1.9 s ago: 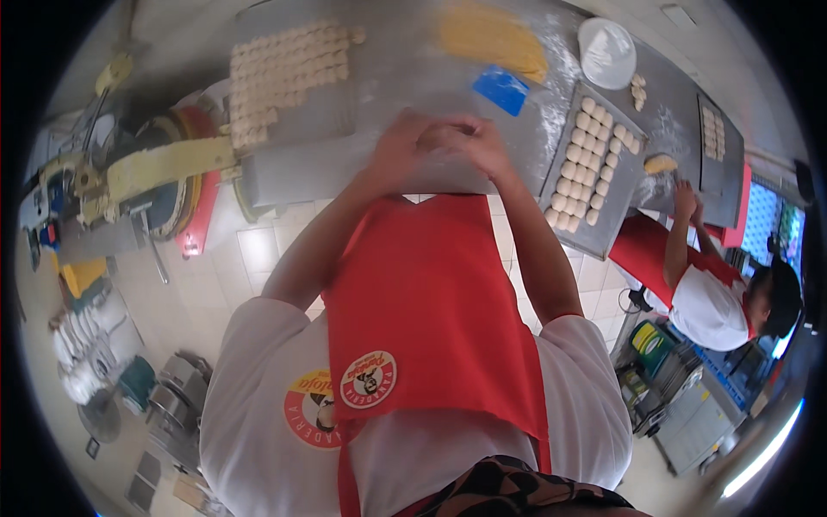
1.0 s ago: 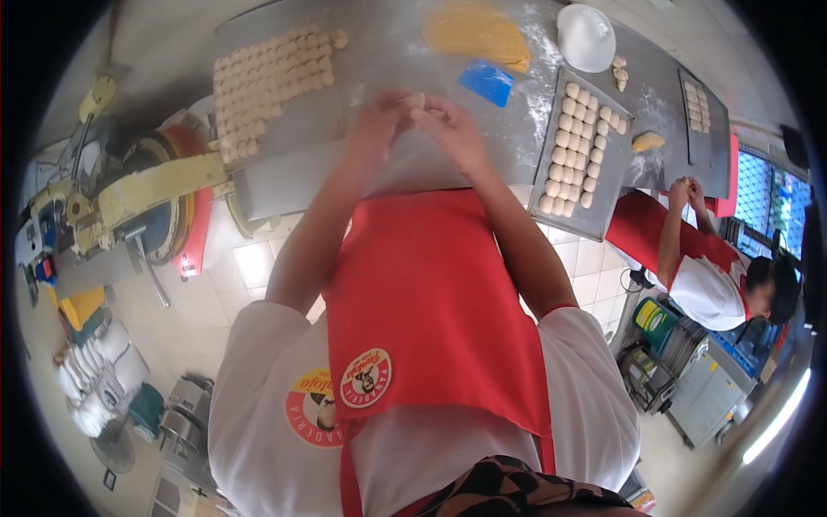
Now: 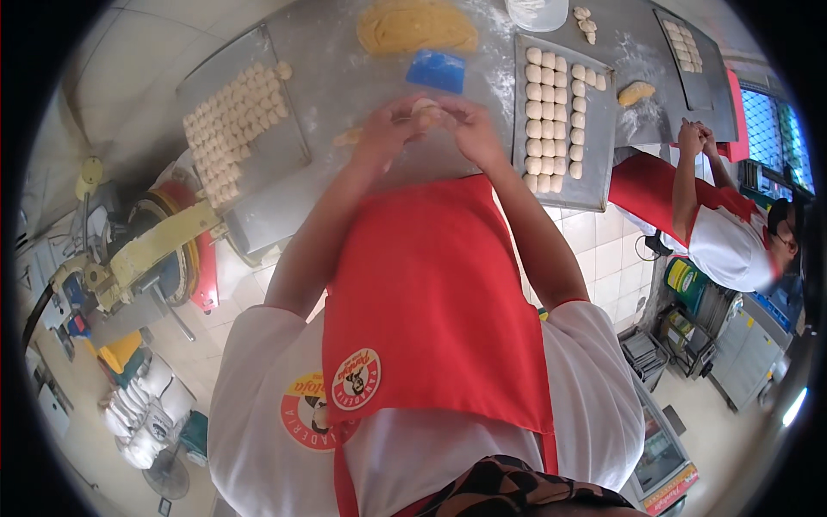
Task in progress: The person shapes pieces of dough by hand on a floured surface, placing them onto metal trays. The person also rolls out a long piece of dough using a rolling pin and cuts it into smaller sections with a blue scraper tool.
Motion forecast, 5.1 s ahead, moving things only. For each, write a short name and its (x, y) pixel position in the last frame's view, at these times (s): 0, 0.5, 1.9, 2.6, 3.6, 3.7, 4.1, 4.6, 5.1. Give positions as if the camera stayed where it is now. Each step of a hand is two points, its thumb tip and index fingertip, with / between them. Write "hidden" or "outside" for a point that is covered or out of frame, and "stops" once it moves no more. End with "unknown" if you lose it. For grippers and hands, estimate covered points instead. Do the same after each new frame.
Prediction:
white dough ball: (426, 111) (436, 111) (454, 133) (457, 133) (458, 133) (460, 137) (496, 156) (569, 194) (578, 169)
left hand: (425, 113)/(425, 104) (431, 111)/(429, 103) (447, 130)/(446, 124) (449, 136)/(453, 127) (444, 145)/(443, 134) (441, 144)/(442, 133) (431, 142)/(431, 131) (427, 144)/(425, 138) (357, 144)/(351, 126)
right hand: (432, 115)/(432, 99) (437, 109)/(439, 97) (456, 143)/(456, 128) (464, 133)/(462, 123) (462, 127)/(461, 109) (461, 142)/(457, 126) (491, 160)/(503, 147) (566, 184)/(579, 184) (559, 166)/(575, 165)

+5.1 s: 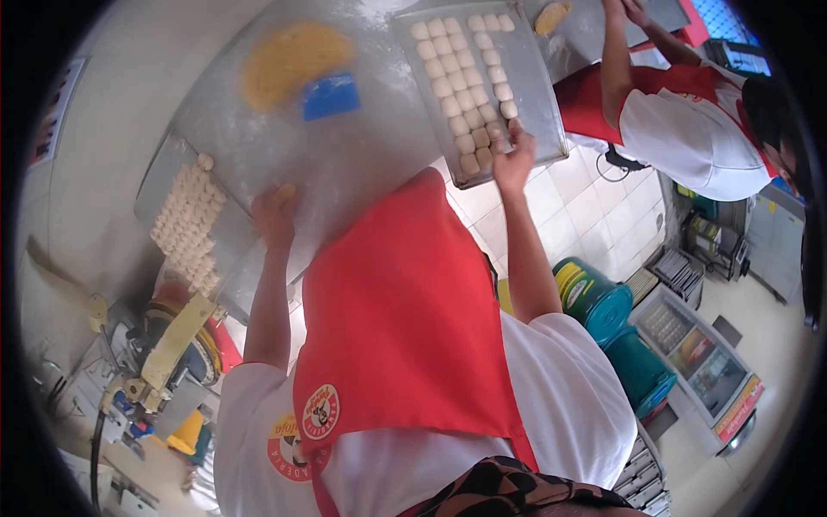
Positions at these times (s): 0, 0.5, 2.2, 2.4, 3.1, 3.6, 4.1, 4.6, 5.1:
small strip of yellow dough: (284, 194) (301, 200) (261, 198) stops
white dough ball: (513, 127) (518, 144) stops
white dough ball: hidden hidden (264, 216) (256, 229) (272, 216) (333, 177) (349, 159) (349, 152) (340, 169)
left hand: (293, 196)/(280, 184) (315, 201)/(300, 187) (294, 166)/(308, 157) (301, 165)/(312, 153) (330, 157)/(330, 148) (367, 159)/(364, 150) (374, 154)/(365, 148) (367, 157)/(367, 150) (368, 165)/(351, 153)
right hand: (490, 132)/(509, 123) (306, 194)/(305, 182) (338, 150)/(341, 139) (321, 171)/(314, 142) (337, 152)/(337, 145) (372, 164)/(372, 152) (379, 161)/(372, 149) (374, 146)/(372, 137) (344, 131)/(347, 114)

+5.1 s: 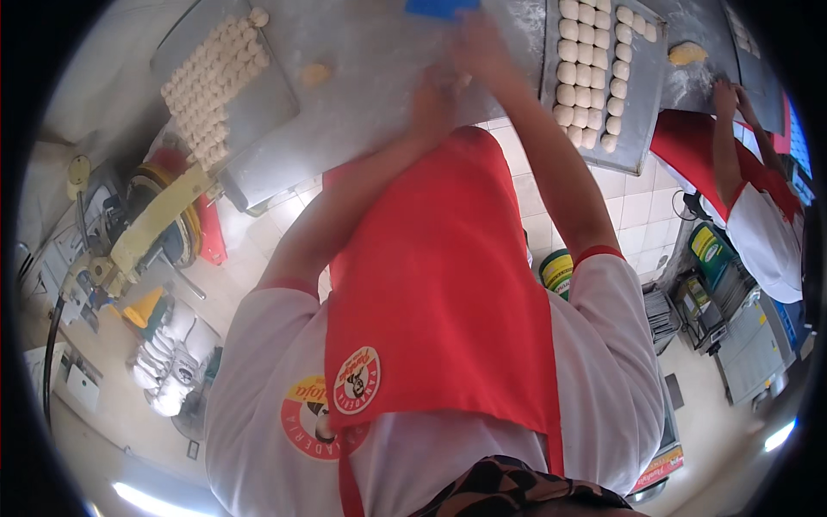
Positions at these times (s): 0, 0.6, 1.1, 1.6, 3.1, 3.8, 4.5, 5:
white dough ball: (461, 80) (463, 86) (539, 75) (641, 44) hidden (642, 42) stops
white dough ball: hidden hidden hidden hidden hidden (356, 52) (428, 56) (442, 51)
bit of yellow dough: hidden hidden hidden hidden (415, 45) (424, 52) (434, 61) (440, 67)
left hand: (456, 85)/(442, 64) (450, 88)/(452, 71) (520, 68)/(525, 55) (611, 61)/(620, 35) (316, 77)/(303, 68) (355, 50)/(359, 40) (420, 47)/(428, 41) (434, 52)/(428, 40)
right hand: (445, 38)/(455, 23) (472, 93)/(471, 75) (538, 77)/(543, 70) (630, 38)/(635, 42) (401, 37)/(398, 36) (351, 60)/(360, 47) (431, 57)/(429, 26) (444, 53)/(447, 41)

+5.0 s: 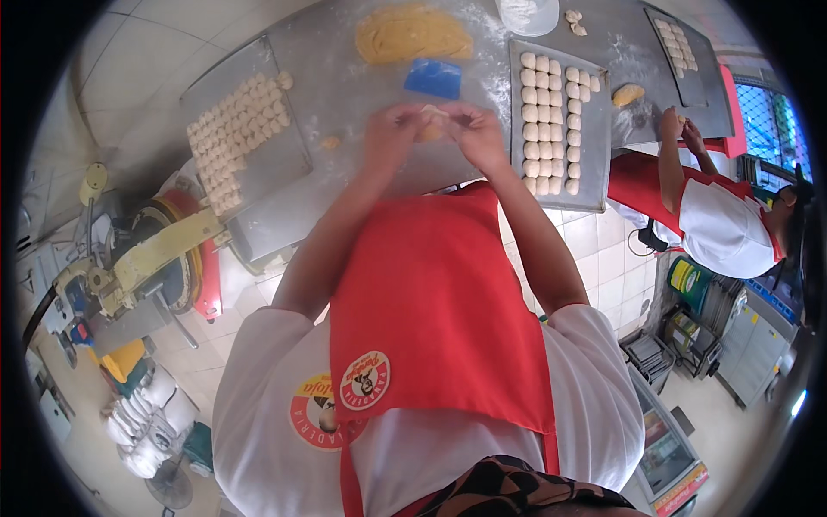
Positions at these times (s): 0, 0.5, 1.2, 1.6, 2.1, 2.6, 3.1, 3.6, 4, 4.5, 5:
white dough ball: (433, 119) (442, 134) (449, 131) (441, 129) (443, 135) (446, 149) (600, 114) (597, 109) (594, 104) stops
left hand: (427, 120)/(422, 112) (445, 140)/(441, 129) (444, 141)/(443, 134) (438, 141)/(429, 128) (430, 152)/(432, 140) (441, 151)/(438, 138) (554, 121)/(555, 103) (575, 126)/(582, 102) (482, 113)/(480, 93) (347, 146)/(335, 136) (303, 203)/(292, 196)
right hand: (436, 119)/(437, 111) (449, 133)/(450, 127) (453, 135)/(453, 128) (437, 128)/(441, 119) (445, 126)/(447, 108) (446, 156)/(450, 138) (583, 117)/(589, 116) (578, 105)/(583, 106) (591, 108)/(599, 107) (419, 142)/(419, 136) (417, 66)/(418, 60)

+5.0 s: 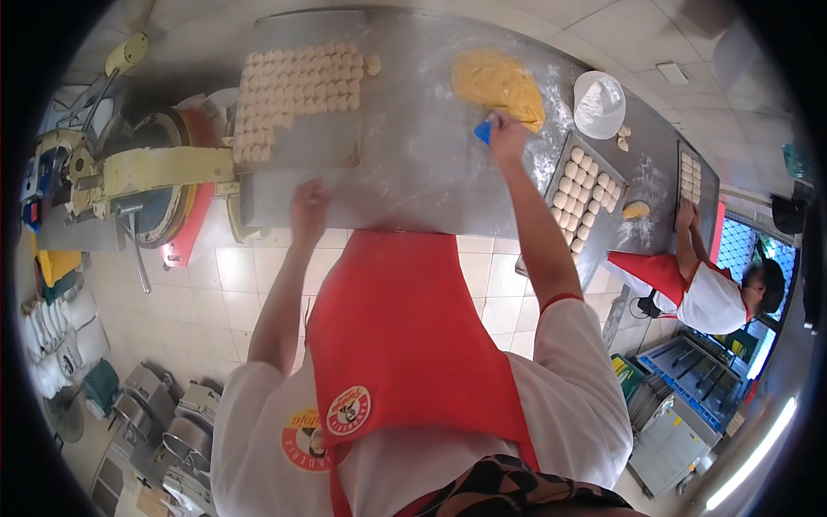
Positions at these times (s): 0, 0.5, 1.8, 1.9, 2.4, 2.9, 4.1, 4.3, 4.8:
white dough ball: hidden hidden (463, 165) (458, 162) (460, 170) (477, 177) (473, 192) (470, 188) (456, 191)
left hand: (328, 194)/(320, 182) (288, 197)/(283, 193) (456, 161)/(458, 160) (449, 157)/(455, 157) (454, 163)/(457, 162) (468, 173)/(468, 165) (470, 196)/(468, 189) (467, 192)/(466, 184) (445, 200)/(447, 188)
right hand: (488, 117)/(491, 113) (487, 100)/(486, 95) (468, 168)/(470, 164) (473, 170)/(474, 164) (466, 177)/(471, 158) (477, 177)/(476, 170) (479, 195)/(482, 184) (476, 190)/(478, 182) (461, 166)/(471, 148)

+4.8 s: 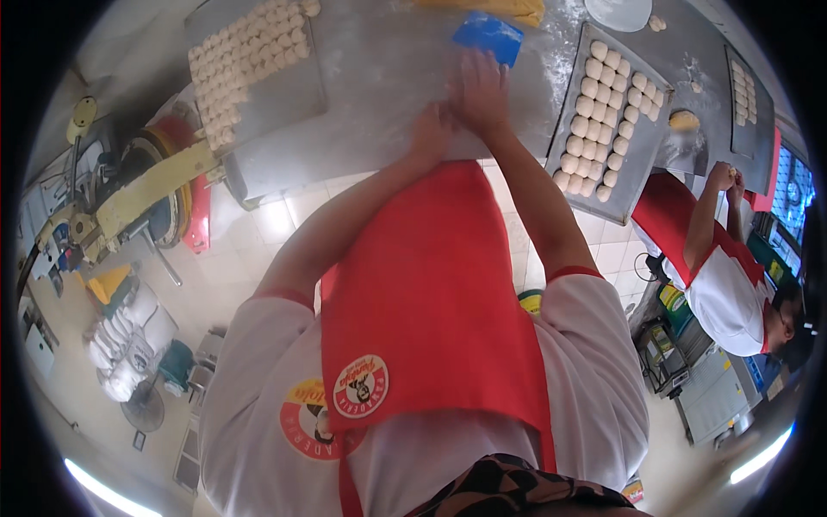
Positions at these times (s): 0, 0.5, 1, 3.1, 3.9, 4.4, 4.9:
white dough ball: (455, 109) (478, 117) (545, 128) hidden hidden hidden hidden
bunch of small dough pieces: hidden hidden hidden (254, 34) (260, 30) (259, 23) (390, 52)
small lumpy dough piece: (310, 6) (310, 6) (310, 6) outside outside stops
left hand: (448, 121)/(448, 107) (461, 119)/(464, 105) (540, 119)/(544, 106) (223, 48)/(205, 43) (247, 41)/(236, 22) (251, 33)/(245, 11) (381, 54)/(385, 27)
right hand: (453, 81)/(460, 58) (481, 128)/(479, 111) (553, 131)/(554, 125) (320, 4)/outside (281, 21)/(277, 1) (262, 28)/(259, 8) (403, 58)/(412, 36)

